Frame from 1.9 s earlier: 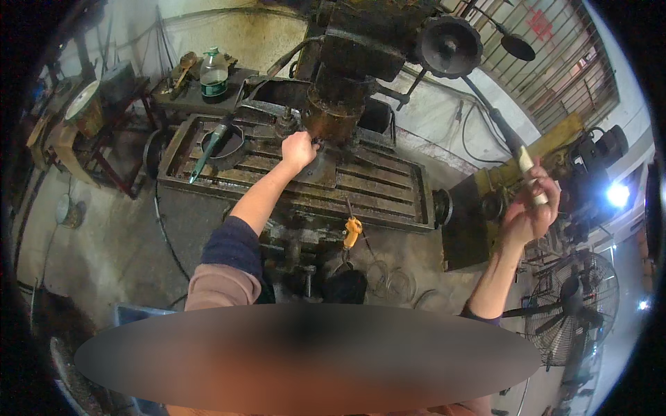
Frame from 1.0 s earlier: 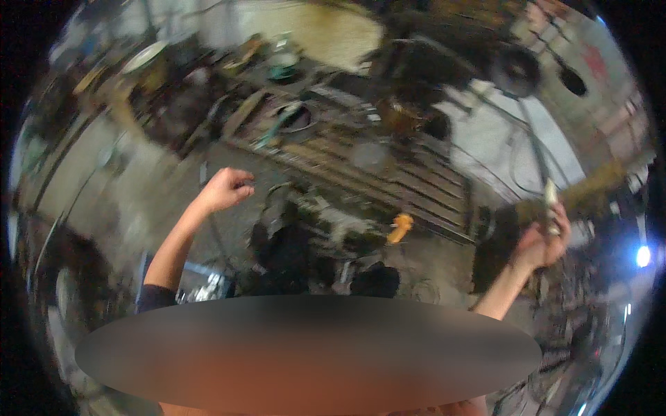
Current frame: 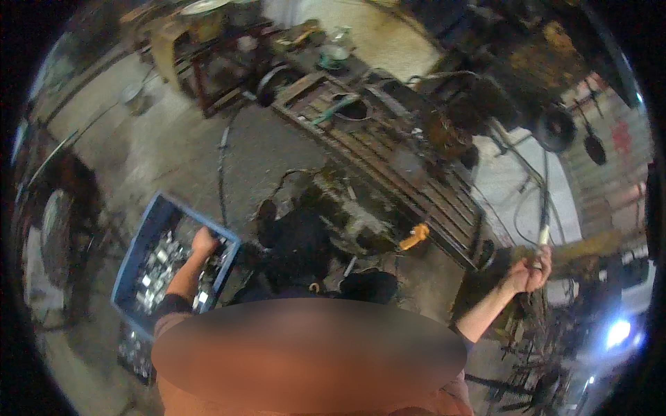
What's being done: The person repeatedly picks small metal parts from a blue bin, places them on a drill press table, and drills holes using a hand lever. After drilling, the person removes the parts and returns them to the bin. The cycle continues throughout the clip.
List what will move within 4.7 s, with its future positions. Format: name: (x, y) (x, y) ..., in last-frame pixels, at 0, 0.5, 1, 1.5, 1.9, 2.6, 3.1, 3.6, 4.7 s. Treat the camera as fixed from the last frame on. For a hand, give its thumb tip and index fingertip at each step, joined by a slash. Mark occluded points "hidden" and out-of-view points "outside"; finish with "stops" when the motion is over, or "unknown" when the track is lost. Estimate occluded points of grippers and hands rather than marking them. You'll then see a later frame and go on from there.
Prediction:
drill press feed lever with white grip: (545, 208) (555, 206) (564, 207) (590, 196) (604, 184) stops
yellow air blow gun: (415, 236) (415, 236) (415, 236) (415, 236) (415, 236) (431, 244) (420, 229) (426, 207) (415, 237)
small metal part: hidden hidden (166, 215) (276, 174) (292, 179) (317, 193) (344, 204) (327, 200) (417, 154)
left hand: (215, 237)/(211, 231) (208, 240)/(199, 236) (160, 205)/(163, 209) (275, 164)/(282, 160) (293, 171)/(297, 170) (315, 183)/(316, 186) (347, 195)/(347, 198) (332, 190)/(329, 194) (411, 160)/(414, 154)
right hand: (535, 269)/(541, 258) (555, 270)/(558, 255) (566, 264)/(571, 250) (614, 234)/(611, 229) (584, 254)/(587, 239) (419, 253)/(435, 237) (415, 255)/(425, 253) (424, 227)/(431, 226) (409, 256)/(412, 249)

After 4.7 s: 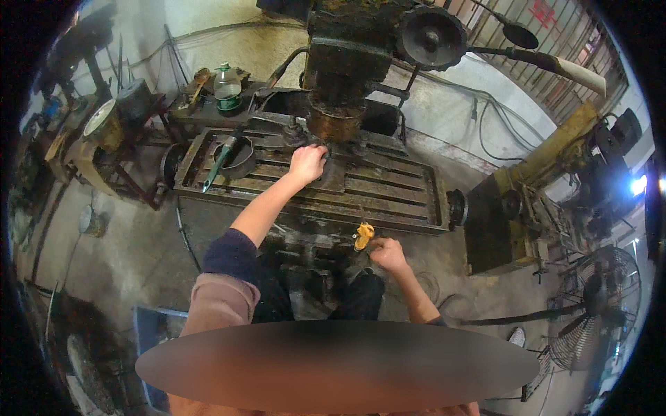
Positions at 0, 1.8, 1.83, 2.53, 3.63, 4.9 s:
drill press feed lever with white grip: (536, 59) (501, 122) (501, 122) (498, 119) (493, 127) (492, 135)
green-handled brush: (222, 158) (222, 158) (222, 158) (224, 156) (305, 162) (311, 170)
left hand: (323, 161)/(324, 154) (327, 154)/(316, 149) (326, 154)/(317, 148) (222, 174)/(217, 154) (300, 166)/(301, 163) (300, 180)/(299, 173)
right hand: (374, 252)/(375, 243) (527, 199)/(540, 188) (527, 199)/(540, 189) (528, 198)/(537, 186) (514, 206)/(524, 199) (505, 212)/(510, 207)

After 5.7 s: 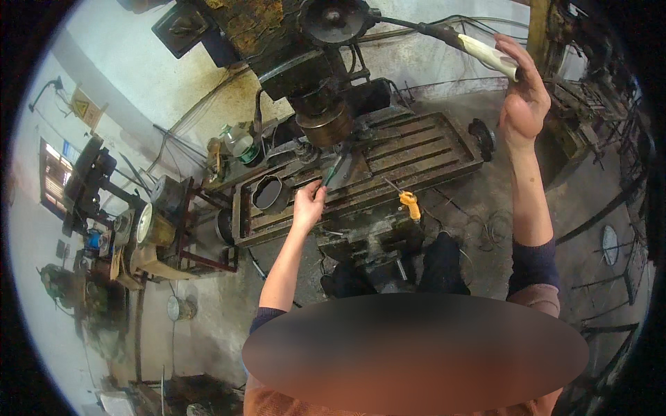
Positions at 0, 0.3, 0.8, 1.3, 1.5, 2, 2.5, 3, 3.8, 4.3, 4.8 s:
drill press feed lever with white grip: (447, 35) (444, 23) (446, 2) outside outside outside stops
yellow air blow gun: (410, 204) (410, 204) (410, 204) (410, 204) (410, 204) (413, 202) (409, 207) (368, 170) (378, 192) (395, 220) (402, 230)
green-handled brush: (332, 172) (333, 169) (337, 157) (322, 166) (289, 183) (261, 195) (259, 204) stops
left hand: (324, 187)/(322, 182) (327, 184)/(324, 178) (335, 168)/(331, 162) (318, 180)/(315, 176) (286, 202)/(280, 195) (266, 210)/(253, 200) (293, 247)/(293, 224) (396, 355)/(422, 340) (270, 357)/(269, 356) (305, 349)/(299, 346) (312, 352)/(309, 348)
right hand: (506, 92)/(503, 47) (498, 61)/(504, 51) outside outside (511, 38)/(514, 10) (417, 216)/(412, 210) (425, 225)/(411, 201) (382, 183)/(391, 171) (398, 201)/(404, 198) (417, 233)/(404, 230) (422, 245)/(408, 241)

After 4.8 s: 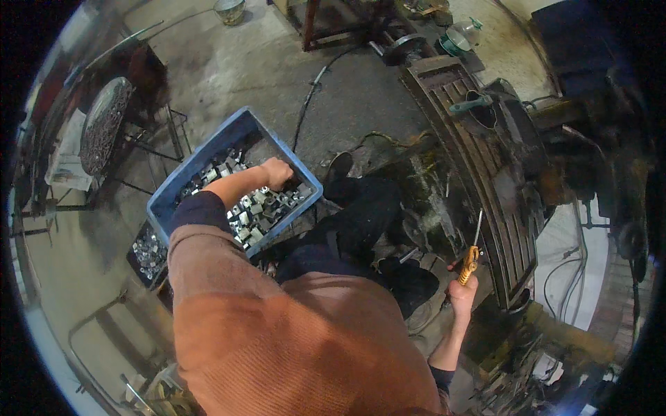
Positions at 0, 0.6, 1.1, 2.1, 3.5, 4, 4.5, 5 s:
yellow air blow gun: (469, 263) (459, 268) (453, 273) (405, 261) (479, 256) stops
small metal part: hidden hidden (287, 178) (389, 198) (512, 182) stops
left hand: (279, 187)/(281, 180) (283, 181)/(279, 174) (287, 179)/(283, 169) (395, 195)/(398, 198) (505, 184)/(508, 179) (512, 181)/(513, 168) stops
right hand: (456, 282)/(454, 266) (445, 286)/(444, 271) (439, 290)/(438, 275) (397, 284)/(401, 282) (461, 280)/(464, 277) (586, 343)/(596, 341) (582, 358)/(588, 349) (573, 347)/(580, 348)

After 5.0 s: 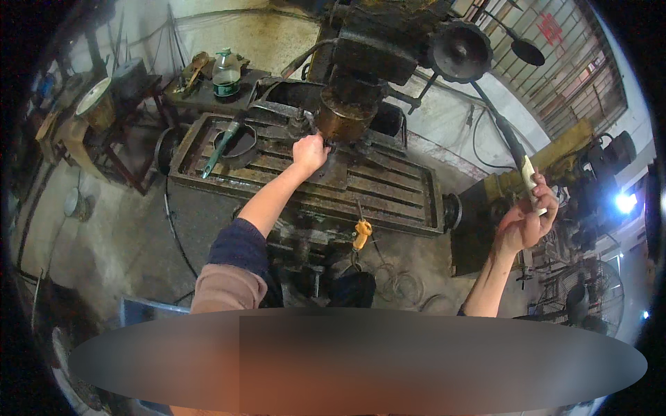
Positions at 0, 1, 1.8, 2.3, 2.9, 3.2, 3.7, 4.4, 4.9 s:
drill press feed lever with white grip: (511, 138) (492, 142) (495, 146) (502, 142) (515, 135) (524, 123) (551, 101) (555, 92) (555, 92)
yellow air blow gun: (362, 233) (362, 233) (362, 233) (362, 233) (362, 233) (362, 233) (362, 233) (362, 229) (345, 287)
small metal part: hidden hidden hidden hidden hidden hidden hidden (163, 318) (236, 248)
left hand: (328, 150)/(319, 141) (142, 303)/(139, 300) (202, 331)/(195, 320) (200, 329)/(193, 320) (202, 330)/(199, 320) (201, 331)/(200, 322) (196, 344)/(194, 332) (161, 315)/(161, 314) (229, 249)/(233, 238)
right hand: (528, 211)/(538, 203) (503, 218)/(509, 217) (504, 221)/(507, 216) (515, 215)/(523, 209) (553, 194)/(548, 191) (575, 170)/(563, 166) (598, 157)/(598, 141) (357, 243)/(353, 234) (357, 304)/(347, 278)

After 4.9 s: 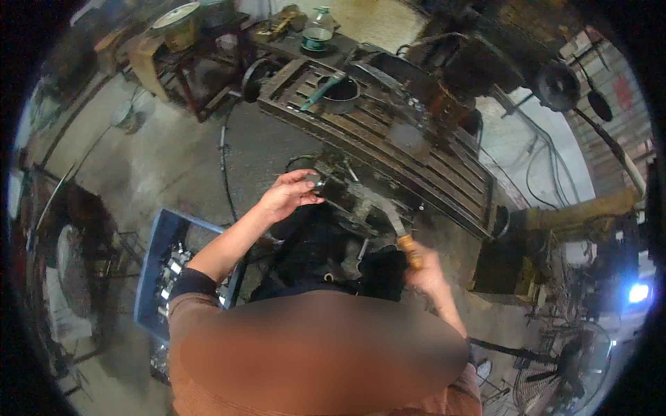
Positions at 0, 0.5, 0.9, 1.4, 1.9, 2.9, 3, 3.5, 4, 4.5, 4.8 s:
drill press feed lever with white grip: (616, 152) (616, 152) (616, 152) (616, 152) (616, 152) (591, 165) (586, 166) (576, 167) (578, 165) (577, 171) (573, 169)
yellow air blow gun: (410, 250) (425, 208) (428, 163) (447, 223) (426, 208) stops
green-handled brush: (324, 90) (324, 90) (324, 90) (324, 90) (324, 90) (324, 90) (324, 90) (324, 90) (326, 82) (398, 119) (406, 118)
small metal part: (315, 184) (315, 190) (303, 194) (393, 145) (407, 126) (415, 123) (417, 124) hidden hidden hidden hidden
left hand: (309, 182)/(314, 174) (316, 193)/(321, 182) (306, 194)/(304, 186) (396, 150)/(389, 147) (402, 133)/(404, 127) (415, 127)/(409, 117) (416, 127)/(410, 118) (395, 112)/(391, 108) (317, 94)/(318, 78) (387, 122)/(388, 124) (401, 121)/(399, 118)
right hand: (406, 273)/(404, 246) (417, 237)/(426, 232) (421, 184)/(428, 182) (434, 245)/(432, 240) (416, 222)/(419, 222) (612, 229)/(616, 207) (603, 236)/(608, 214) (580, 244)/(587, 226) (584, 239)/(589, 220) (573, 238)/(584, 226) (571, 239)/(579, 227)

